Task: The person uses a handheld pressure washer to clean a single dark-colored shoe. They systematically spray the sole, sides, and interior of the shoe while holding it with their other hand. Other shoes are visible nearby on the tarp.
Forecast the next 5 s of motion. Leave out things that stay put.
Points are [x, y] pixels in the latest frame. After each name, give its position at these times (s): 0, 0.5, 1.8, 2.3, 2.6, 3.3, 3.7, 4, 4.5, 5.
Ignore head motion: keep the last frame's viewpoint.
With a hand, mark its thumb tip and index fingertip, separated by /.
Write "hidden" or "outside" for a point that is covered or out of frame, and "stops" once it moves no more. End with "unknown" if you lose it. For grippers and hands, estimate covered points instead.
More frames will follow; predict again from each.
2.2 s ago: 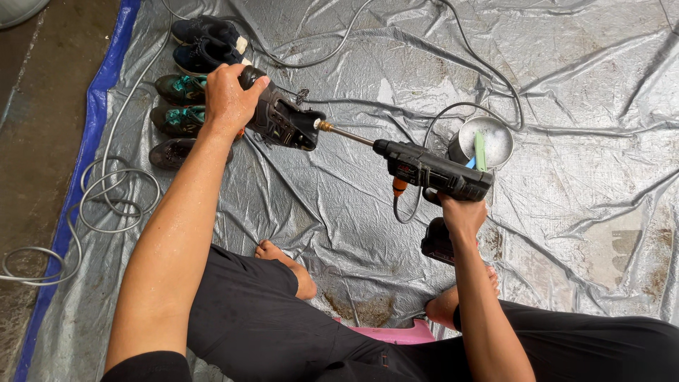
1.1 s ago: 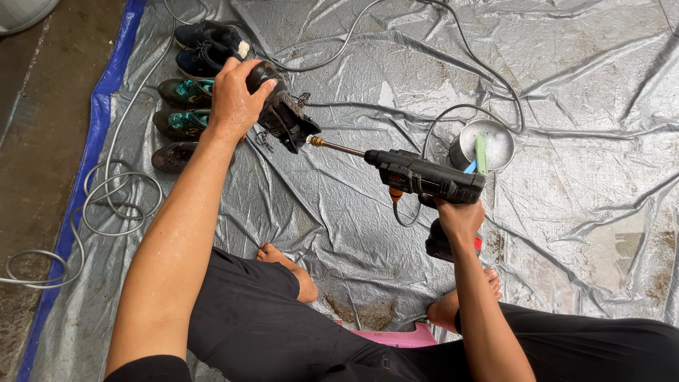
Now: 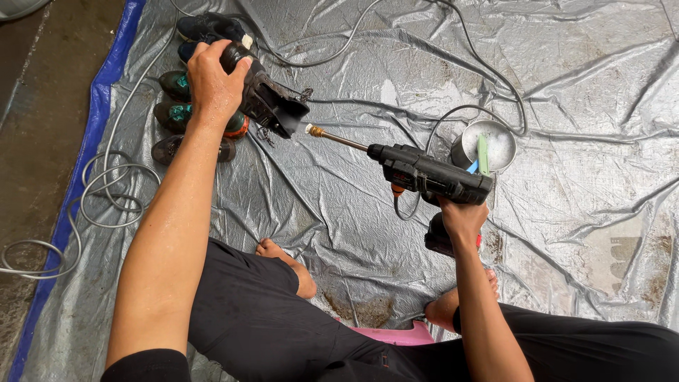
dark shoe with tan tongue lining: [264, 95] [262, 95] [278, 102] [278, 104] [278, 103] [282, 108] [285, 110] [314, 152] [336, 186] [336, 201]
black cordless pressure washer gun: [433, 177] [432, 178] [438, 176] [432, 177] [438, 175] [428, 181] [434, 179] [456, 181] [463, 200] [454, 202]
left hand: [248, 58]/[232, 42] [245, 57]/[228, 42] [263, 60]/[242, 53] [265, 62]/[243, 65] [268, 65]/[248, 50] [276, 73]/[263, 54] [275, 70]/[261, 53] [290, 115]/[279, 113] [306, 162]/[297, 155] [319, 201]/[305, 200]
right hand: [438, 187]/[446, 193] [439, 188]/[446, 193] [443, 192]/[453, 195] [439, 194]/[445, 200] [442, 190]/[452, 192] [434, 194]/[442, 201] [439, 192]/[447, 196] [459, 201]/[474, 190] [479, 211]/[493, 217] [477, 214]/[498, 212]

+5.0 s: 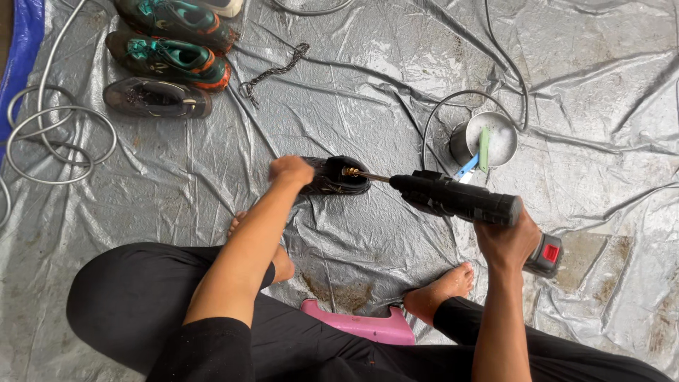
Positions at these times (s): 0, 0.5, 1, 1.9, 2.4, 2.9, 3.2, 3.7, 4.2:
dark shoe with tan tongue lining: [324, 176] [321, 176] [322, 173] [323, 172] [335, 146] [323, 104] [305, 107] [291, 102] [292, 87]
black cordless pressure washer gun: [456, 198] [460, 193] [462, 194] [432, 190] [438, 187] [450, 176] [445, 178] [456, 185] [448, 184]
left hand: [306, 174]/[289, 171] [350, 180]/[333, 173] [342, 172]/[333, 174] [305, 164]/[279, 173] [328, 131]/[310, 122] [338, 83]/[331, 46] [320, 88]/[308, 57] [296, 75]/[277, 58] [299, 71]/[294, 26]
right hand: [479, 215]/[501, 216] [487, 208]/[508, 209] [490, 211]/[510, 214] [448, 208]/[464, 213] [443, 207]/[451, 208] [447, 196]/[460, 196] [448, 198]/[461, 193] [460, 201]/[476, 194] [460, 202]/[474, 195]

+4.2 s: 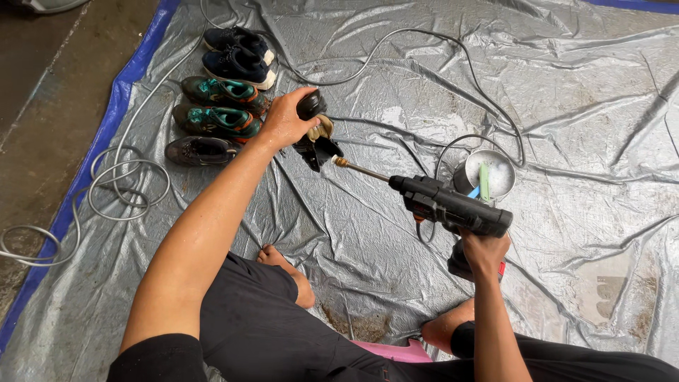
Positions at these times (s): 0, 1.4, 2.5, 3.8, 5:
dark shoe with tan tongue lining: [315, 132] [325, 120] [326, 124] [337, 124] [353, 124]
black cordless pressure washer gun: [451, 207] [454, 201] [455, 200] [464, 198] [552, 196]
left hand: [321, 119]/[317, 89] [324, 106]/[320, 74] [320, 102]/[310, 88] [339, 105]/[333, 75] [354, 139]/[380, 117]
right hand: [463, 222]/[476, 216] [457, 222]/[477, 211] [458, 216]/[473, 213] [466, 216]/[479, 208] [540, 209]/[559, 216]

